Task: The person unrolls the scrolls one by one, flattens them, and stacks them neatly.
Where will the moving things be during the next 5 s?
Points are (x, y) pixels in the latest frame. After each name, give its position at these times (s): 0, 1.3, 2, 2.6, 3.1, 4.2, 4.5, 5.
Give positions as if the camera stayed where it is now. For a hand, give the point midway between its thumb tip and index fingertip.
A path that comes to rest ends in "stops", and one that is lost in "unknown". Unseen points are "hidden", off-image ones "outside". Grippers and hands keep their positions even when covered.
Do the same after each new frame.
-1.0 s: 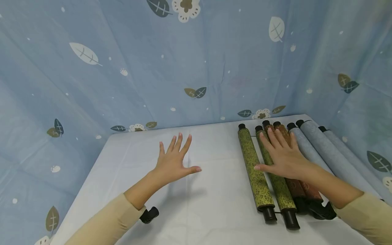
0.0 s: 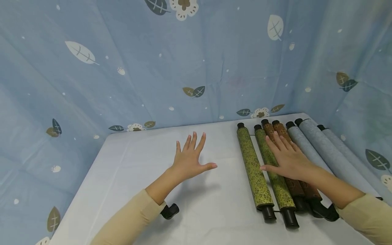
green patterned scroll: (264, 168) (264, 168) (264, 168) (263, 168) (263, 168) (257, 168) (255, 169) (246, 167)
left hand: (209, 150) (232, 154) (245, 156) (256, 157) (258, 158) (252, 160) (248, 161) (235, 161)
right hand: (264, 152) (264, 154) (264, 157) (263, 159) (263, 160) (262, 165) (261, 164) (255, 161)

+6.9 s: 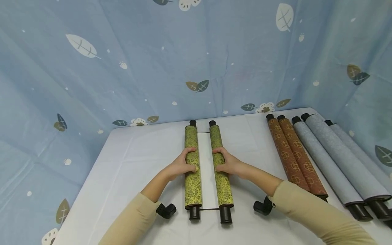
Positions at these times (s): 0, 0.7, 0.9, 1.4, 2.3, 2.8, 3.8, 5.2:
green patterned scroll: (206, 166) (195, 164) stops
left hand: (195, 160) (184, 158) (183, 159) (184, 159) (181, 161) (176, 161) (169, 161) (163, 164)
right hand: (213, 161) (200, 158) (199, 160) (200, 161) (206, 159) (210, 157) (214, 159) (221, 159)

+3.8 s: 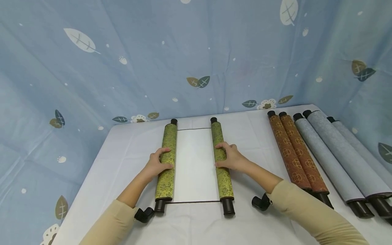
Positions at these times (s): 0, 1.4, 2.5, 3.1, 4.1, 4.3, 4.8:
left hand: (169, 158) (164, 161) (154, 161) (152, 164) (143, 165) (142, 165) (138, 161)
right hand: (215, 156) (222, 157) (228, 155) (232, 155) (236, 157) (237, 157) (233, 158)

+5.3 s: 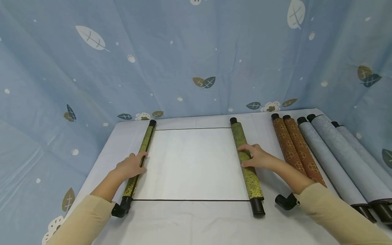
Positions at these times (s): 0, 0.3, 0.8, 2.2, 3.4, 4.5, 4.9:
left hand: (143, 163) (142, 163) (141, 163) (125, 165) (124, 165) (133, 163) (152, 159)
right hand: (239, 158) (242, 156) (241, 158) (244, 153) (251, 155) (252, 153) (260, 150)

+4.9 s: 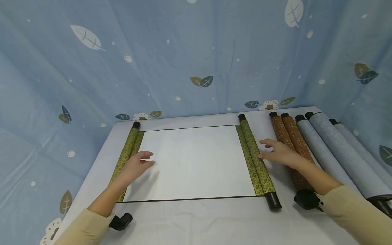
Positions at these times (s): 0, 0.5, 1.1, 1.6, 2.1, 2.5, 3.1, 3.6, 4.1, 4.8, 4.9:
left hand: (151, 159) (163, 150) (170, 149) (193, 146) (227, 146) (248, 151) (271, 158) (289, 163) (295, 161) (303, 163) (302, 162)
right hand: (259, 149) (268, 142) (295, 143) (327, 142) (335, 149) (325, 159) (315, 166) (309, 162) (310, 160) (306, 158) (305, 158)

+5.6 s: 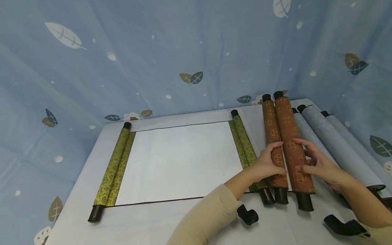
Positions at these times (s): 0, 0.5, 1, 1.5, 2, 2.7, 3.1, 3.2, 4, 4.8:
brown patterned scroll: (283, 144) (275, 143) (256, 141) (238, 142) (229, 149) (224, 154) stops
left hand: (288, 158) (278, 150) (255, 149) (235, 151) (222, 154) (211, 157) (213, 155) (212, 155) (211, 155) (204, 157)
right hand: (296, 152) (290, 152) (269, 151) (252, 152) (238, 157) (236, 154) (234, 155) (234, 154) (237, 152) (240, 151)

